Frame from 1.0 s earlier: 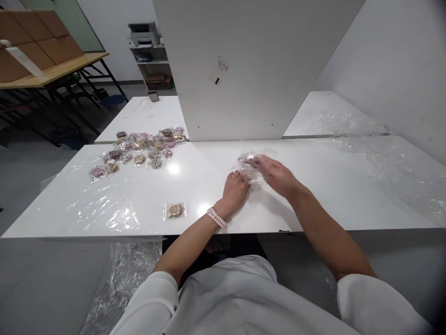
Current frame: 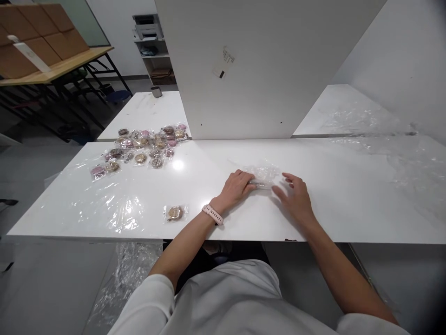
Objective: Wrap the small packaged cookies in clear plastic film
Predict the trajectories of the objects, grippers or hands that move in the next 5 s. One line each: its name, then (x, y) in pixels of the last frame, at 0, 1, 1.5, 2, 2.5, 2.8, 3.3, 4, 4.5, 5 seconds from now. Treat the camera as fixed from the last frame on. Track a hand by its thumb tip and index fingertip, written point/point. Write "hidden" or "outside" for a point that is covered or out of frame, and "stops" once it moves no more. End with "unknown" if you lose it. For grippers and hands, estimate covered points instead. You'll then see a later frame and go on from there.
clear plastic film with cookies: (263, 181) (335, 138) hidden hidden hidden hidden hidden hidden hidden hidden
clear plastic film sheet: (415, 172) (415, 172) (415, 172) (415, 172) (311, 187) (258, 206) (255, 213) (253, 206) (239, 200) (246, 200)
packaged tan round cookie: (175, 213) (175, 213) (175, 213) (175, 213) (175, 213) (175, 213) (175, 213) (175, 213) (168, 197) hidden
left hand: (255, 185)/(254, 181) (241, 155)/(241, 149) (238, 158)/(242, 153) (238, 162)/(243, 158) (243, 167)/(242, 162) (245, 188)/(230, 168) (190, 195)/(192, 178) (256, 253)/(256, 229) (175, 202)/(175, 187) (170, 184)/(168, 175)
right hand: (270, 186)/(277, 172) (333, 129)/(328, 126) (330, 131)/(348, 121) (317, 197)/(320, 184) (298, 225)/(294, 208) (279, 225)/(281, 195) (322, 219)/(313, 214) (244, 151)/(245, 149) (247, 221)/(235, 208) (291, 166)/(287, 167)

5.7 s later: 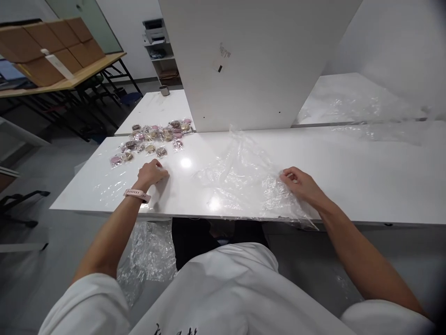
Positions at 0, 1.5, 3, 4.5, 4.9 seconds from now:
clear plastic film sheet: (251, 181) (246, 176) (244, 174) (255, 172) (243, 164)
left hand: (167, 173)/(161, 169) (230, 204)/(229, 204) (230, 173)/(234, 172) (244, 176)/(250, 170) (242, 177)/(242, 163)
right hand: (279, 177)/(281, 180) (274, 191)/(273, 194) (255, 174)/(250, 173) (264, 177)/(258, 166) (248, 184)/(241, 171)

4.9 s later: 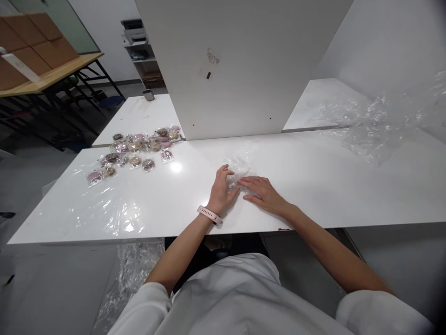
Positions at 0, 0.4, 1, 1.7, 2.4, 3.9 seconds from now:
clear plastic film sheet: (238, 174) (244, 181) (236, 164) (241, 163) (291, 121) (292, 126)
clear plastic film sheet: (369, 135) (369, 135) (369, 135) (369, 135) (369, 135) (222, 189)
left hand: (238, 188)/(238, 174) (237, 183)/(241, 175) (233, 162)/(226, 155) (234, 165)/(236, 166) (232, 167)/(236, 162) (181, 202)/(177, 198)
right hand: (245, 196)/(237, 182) (247, 188)/(240, 178) (240, 163)/(241, 148) (236, 172)/(234, 156) (294, 118)/(297, 110) (341, 142)/(336, 134)

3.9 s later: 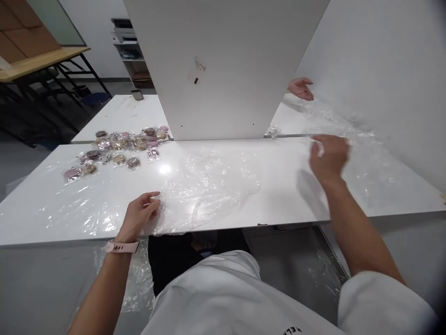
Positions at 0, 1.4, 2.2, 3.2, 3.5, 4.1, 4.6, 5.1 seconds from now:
clear plastic film sheet: (206, 186) (232, 188) (226, 192) (230, 191) (227, 192) (227, 184) (225, 179) (223, 183)
packaged pink round cookie: (153, 154) (153, 154) (157, 150) (218, 192) (216, 192) (216, 192) (213, 183) (213, 186)
packaged brown round cookie: (133, 163) (133, 163) (145, 149) (230, 190) (229, 190) (229, 190) (224, 182) (224, 186)
left hand: (165, 199)/(161, 196) (218, 191)/(221, 176) (161, 155)/(162, 152) (225, 225)/(230, 194) (191, 254)/(194, 247) (201, 175)/(205, 178) (208, 184)/(211, 182) (209, 192)/(211, 186)
right hand: (309, 147)/(306, 140) (235, 199)/(226, 187) (244, 177)/(238, 168) (252, 174)/(248, 163) (271, 244)/(258, 232) (246, 171)/(238, 172) (232, 186)/(228, 180) (228, 191)/(223, 183)

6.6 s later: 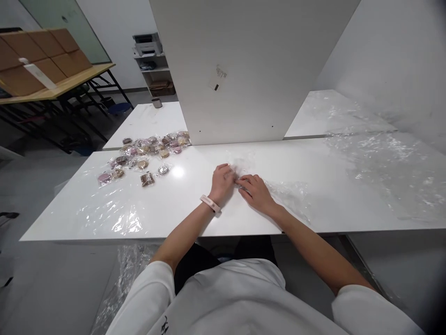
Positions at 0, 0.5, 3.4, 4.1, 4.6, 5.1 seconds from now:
clear plastic film sheet: (251, 181) (260, 181) (294, 134) stops
clear plastic film sheet: (390, 172) (390, 172) (390, 172) (246, 206) (234, 211) (241, 192)
left hand: (234, 172)/(239, 173) (247, 185)/(249, 180) (226, 170)/(230, 168) (200, 172)/(202, 174) (214, 178)/(216, 168) (200, 171)/(201, 158)
right hand: (241, 187)/(235, 182) (279, 189)/(276, 181) unknown

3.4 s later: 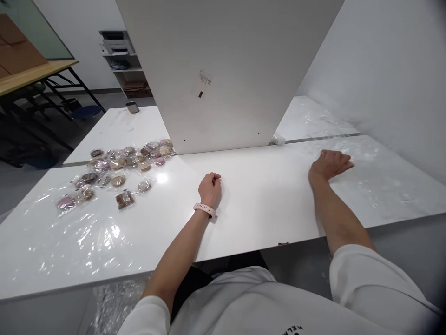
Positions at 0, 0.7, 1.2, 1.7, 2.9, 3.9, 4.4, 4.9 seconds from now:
clear plastic film sheet: (383, 177) (247, 236) (230, 234) (235, 210) (239, 202) (235, 214) (254, 220) (250, 206)
packaged brown square cookie: (125, 199) (125, 199) (125, 199) (125, 199) (143, 189) (222, 220) (227, 229) (229, 223)
packaged silvery round cookie: (144, 186) (144, 186) (144, 186) (144, 186) (153, 185) (233, 225) (238, 232) (240, 222)
left hand: (216, 182)/(220, 180) (188, 190)/(191, 190) (205, 197)/(207, 185) (188, 188)/(189, 172) (157, 191)/(160, 179) (172, 284)/(186, 278) (224, 220)/(236, 227) (226, 251)/(230, 219)

